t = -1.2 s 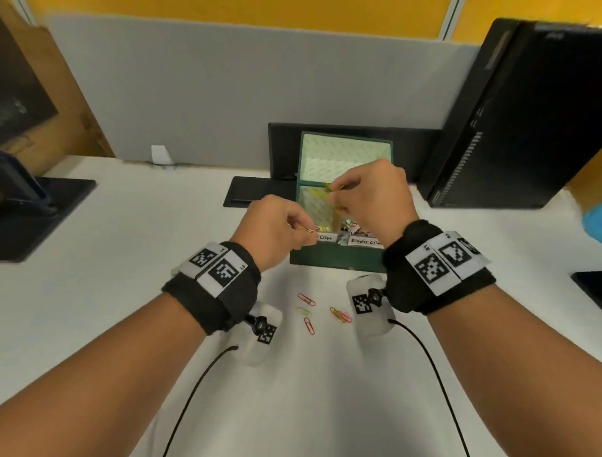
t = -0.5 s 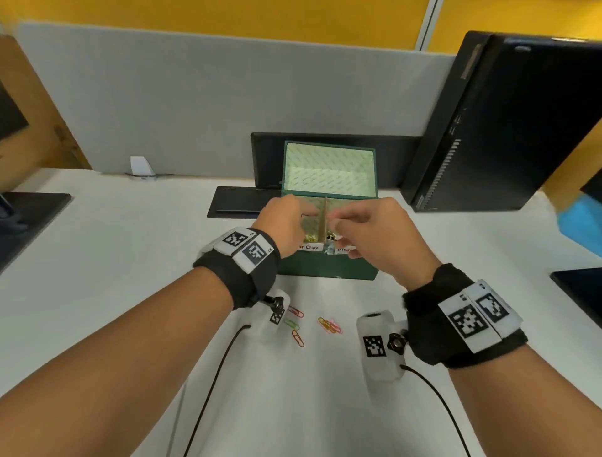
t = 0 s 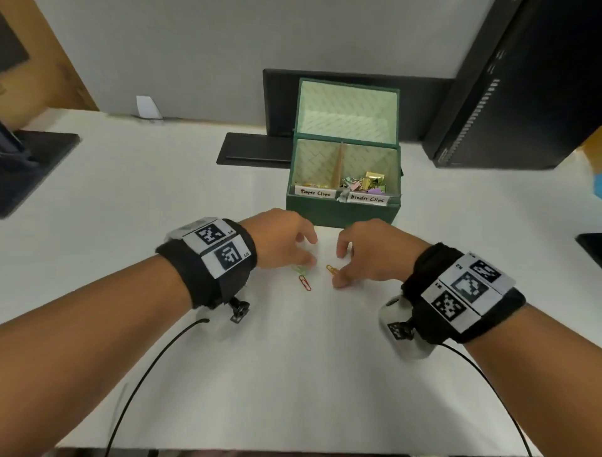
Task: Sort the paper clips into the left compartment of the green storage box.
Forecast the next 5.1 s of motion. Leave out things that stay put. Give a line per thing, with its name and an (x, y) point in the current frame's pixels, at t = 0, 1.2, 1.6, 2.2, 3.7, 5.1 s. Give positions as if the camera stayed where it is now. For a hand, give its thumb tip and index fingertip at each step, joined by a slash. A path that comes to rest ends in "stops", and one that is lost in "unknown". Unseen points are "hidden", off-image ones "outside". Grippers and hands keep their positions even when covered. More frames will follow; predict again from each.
red paper clip: (305, 283) (300, 270) (303, 271) (298, 262) hidden hidden
pink paper clip: (340, 273) (340, 273) (340, 273) hidden (327, 267) hidden
left hand: (317, 260)/(316, 242) (296, 261)/(309, 260) (301, 266)/(305, 265) (296, 263)/(297, 258) (290, 256)/(294, 252) (304, 164)/(316, 138)
right hand: (330, 283)/(339, 257) (324, 278)/(310, 271) (308, 296)/(341, 284) (318, 280)/(317, 268) (330, 274)/(333, 267) (318, 277)/(311, 268)

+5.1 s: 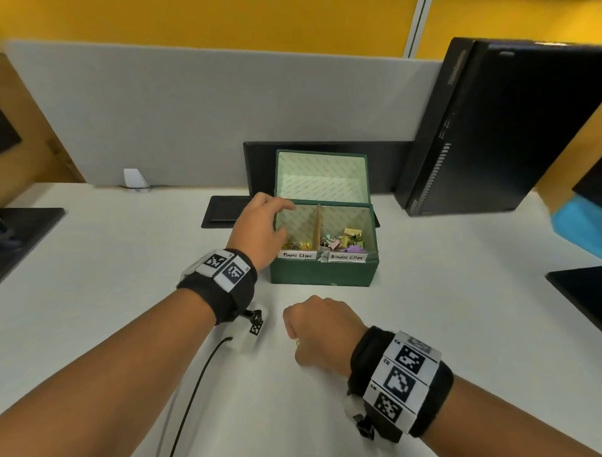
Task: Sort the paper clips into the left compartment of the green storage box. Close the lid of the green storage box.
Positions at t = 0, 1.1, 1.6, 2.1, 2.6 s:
left hand: (285, 228)/(294, 204) (279, 228)/(277, 205) (279, 227)/(277, 203) (271, 215)/(269, 203) (280, 205)/(280, 197)
right hand: (306, 341)/(298, 331) (291, 223)/(288, 224) (358, 180)/(363, 198) (371, 204)/(368, 170) (391, 242)/(362, 198)

